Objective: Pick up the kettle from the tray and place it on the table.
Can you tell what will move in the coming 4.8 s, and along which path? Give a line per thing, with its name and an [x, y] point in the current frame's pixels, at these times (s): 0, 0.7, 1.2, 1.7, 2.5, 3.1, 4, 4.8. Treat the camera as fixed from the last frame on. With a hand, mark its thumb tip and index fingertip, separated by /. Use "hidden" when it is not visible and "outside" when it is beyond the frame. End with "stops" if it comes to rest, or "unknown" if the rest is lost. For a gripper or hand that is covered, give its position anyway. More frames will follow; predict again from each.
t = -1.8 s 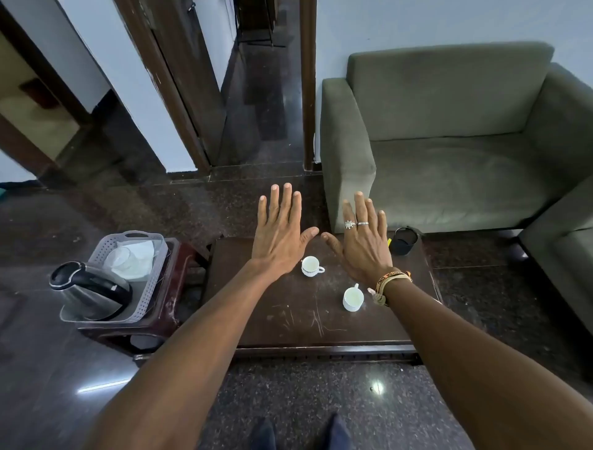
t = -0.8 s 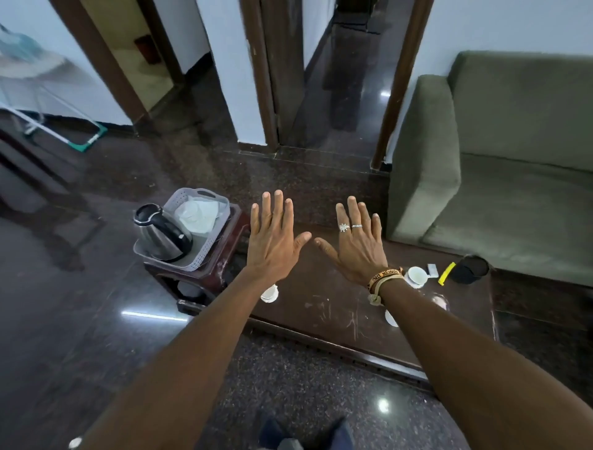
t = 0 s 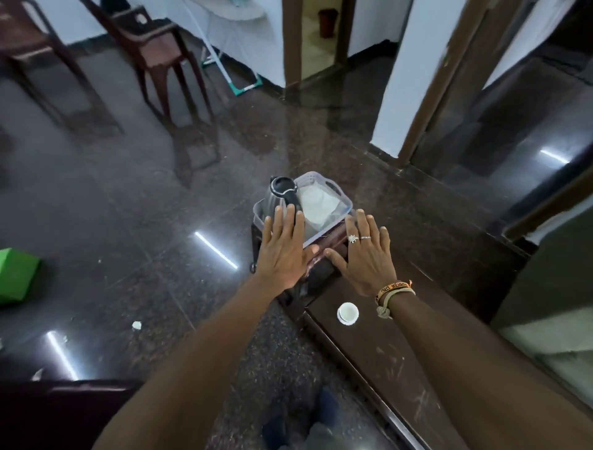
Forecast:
clear drinking glass: [311, 199] [311, 199] [311, 199] [311, 199] [311, 199] [311, 199] [331, 184] [366, 244]
left hand: [316, 244]/[296, 212] [256, 236]/[234, 212] [231, 199]/[209, 176] [258, 192]/[242, 173] [320, 185]/[312, 163] [310, 201]/[311, 182] [320, 191]/[326, 172] [346, 257]/[365, 236]
right hand: [328, 248]/[351, 217] [265, 236]/[277, 205] [241, 197]/[258, 170] [263, 184]/[278, 165] [321, 182]/[338, 164] [314, 207]/[324, 190] [322, 191]/[336, 177] [352, 257]/[375, 236]

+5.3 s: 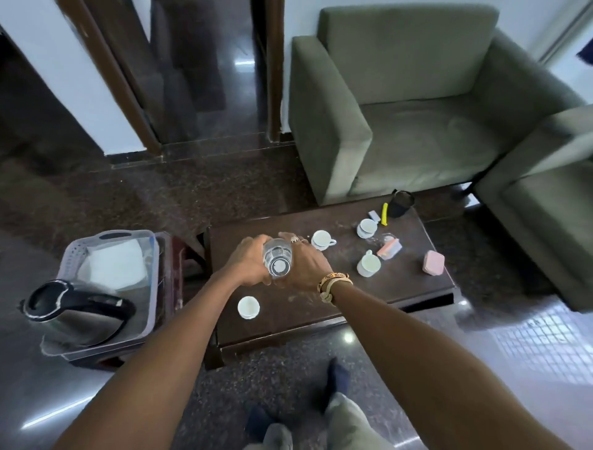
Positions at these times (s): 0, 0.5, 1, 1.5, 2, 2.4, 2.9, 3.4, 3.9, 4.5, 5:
clear drinking glass: [278, 258] [359, 257] [369, 238] [352, 215] [342, 217] stops
left hand: [272, 286]/[272, 243] [357, 277]/[351, 244] [372, 249]/[366, 231] [354, 224]/[350, 210] [343, 224]/[338, 211] [334, 221]/[327, 203] [336, 206]/[325, 201] [272, 220]/[256, 212] [121, 368]/[124, 370] [34, 447]/[12, 448] outside
right hand: [272, 282]/[280, 235] [356, 275]/[358, 244] [369, 254]/[367, 226] [352, 228]/[352, 204] [343, 229]/[343, 207] [347, 224]/[352, 195] [351, 197]/[354, 187] [296, 207]/[291, 177] [178, 365]/[160, 290] [72, 433]/[64, 360] outside

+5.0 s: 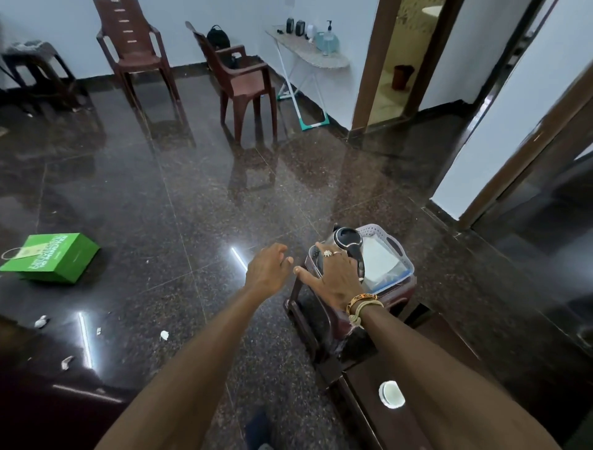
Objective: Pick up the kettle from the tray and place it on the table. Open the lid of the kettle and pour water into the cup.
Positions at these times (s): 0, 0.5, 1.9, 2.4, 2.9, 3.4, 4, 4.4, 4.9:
steel electric kettle with black lid and handle: [345, 247] [345, 247] [344, 254] [344, 257] [345, 257] [376, 224] [458, 264] [529, 376] outside
left hand: [289, 256]/[284, 246] [288, 215]/[286, 217] [326, 231]/[326, 241] [330, 223]/[341, 236] [336, 228]/[345, 237] [370, 187]/[379, 202] [468, 209]/[475, 234] [560, 317]/[564, 347] outside
right hand: [297, 267]/[319, 244] [294, 224]/[317, 215] [343, 266]/[358, 263] [345, 270]/[353, 278] [350, 270]/[353, 273] [383, 231]/[387, 240] [461, 282]/[464, 291] [545, 427]/outside outside

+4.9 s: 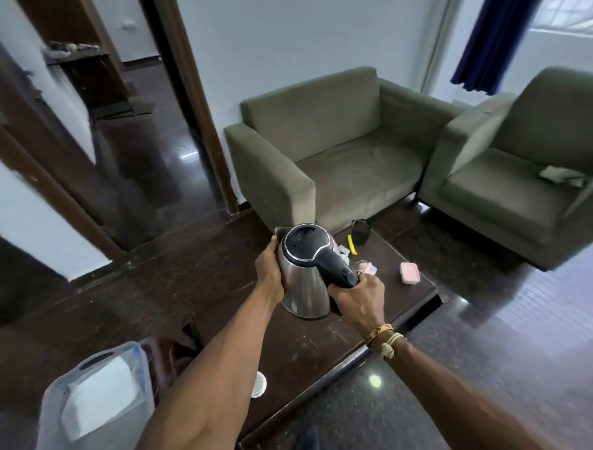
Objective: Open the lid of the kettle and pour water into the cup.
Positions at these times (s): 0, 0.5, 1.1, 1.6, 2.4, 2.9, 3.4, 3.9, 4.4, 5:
steel electric kettle with black lid and handle: [309, 271] [364, 235] [412, 221] [403, 218] [359, 209] [363, 216] [363, 223] [361, 224] [359, 233] [359, 244]
left hand: [280, 236]/[293, 243] [340, 200]/[348, 211] [383, 194]/[389, 204] [376, 195]/[383, 202] [330, 196]/[339, 202] [335, 202]/[341, 210] [338, 209]/[342, 217] [335, 214]/[340, 220] [333, 222]/[339, 230] [332, 241]/[341, 239]
right hand: [334, 286]/[348, 296] [385, 249]/[398, 256] [438, 232]/[453, 237] [428, 226]/[441, 229] [374, 186]/[384, 216] [368, 183]/[377, 226] [363, 196]/[379, 234] [362, 202]/[377, 234] [365, 217]/[365, 240] [369, 230]/[376, 253]

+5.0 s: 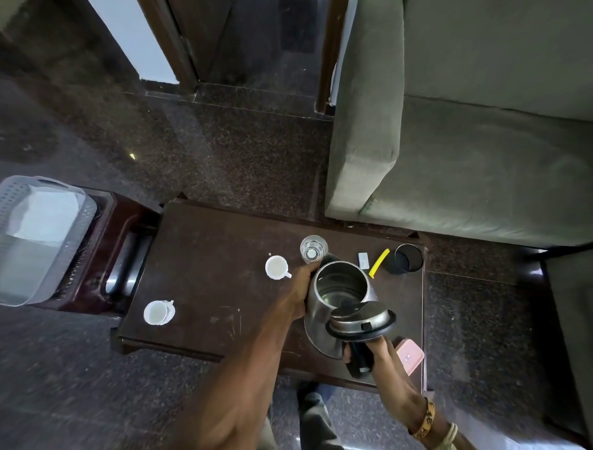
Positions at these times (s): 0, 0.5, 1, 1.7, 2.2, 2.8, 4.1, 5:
steel electric kettle with black lid and handle: [343, 309] [328, 298] [320, 287] [317, 287] [315, 285] [317, 290] [319, 298] [318, 298]
left hand: [325, 265]/[340, 271] [316, 264]/[327, 271] [316, 259]/[319, 265] [307, 260]/[313, 267] [310, 259]/[313, 265] [309, 261]/[314, 270] [307, 264]/[311, 279] [312, 268]/[317, 283]
right hand: [356, 323]/[345, 348] [340, 297]/[334, 326] [334, 271]/[319, 297] [326, 249]/[314, 280] [329, 244]/[315, 278] [331, 246]/[317, 280] stops

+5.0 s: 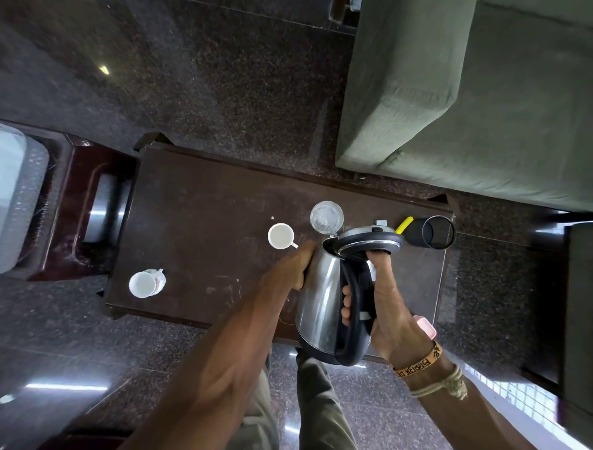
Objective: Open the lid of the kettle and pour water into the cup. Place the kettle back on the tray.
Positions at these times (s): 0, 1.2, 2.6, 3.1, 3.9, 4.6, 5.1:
steel electric kettle with black lid and handle: [335, 296] [337, 288] [365, 350] outside outside outside outside
left hand: [326, 247]/[331, 264] [329, 238]/[335, 250] [343, 265]/[346, 270] [128, 384]/[141, 406] outside outside outside
right hand: [366, 249]/[344, 293] [380, 264]/[344, 303] [412, 410]/[358, 425] outside outside outside outside

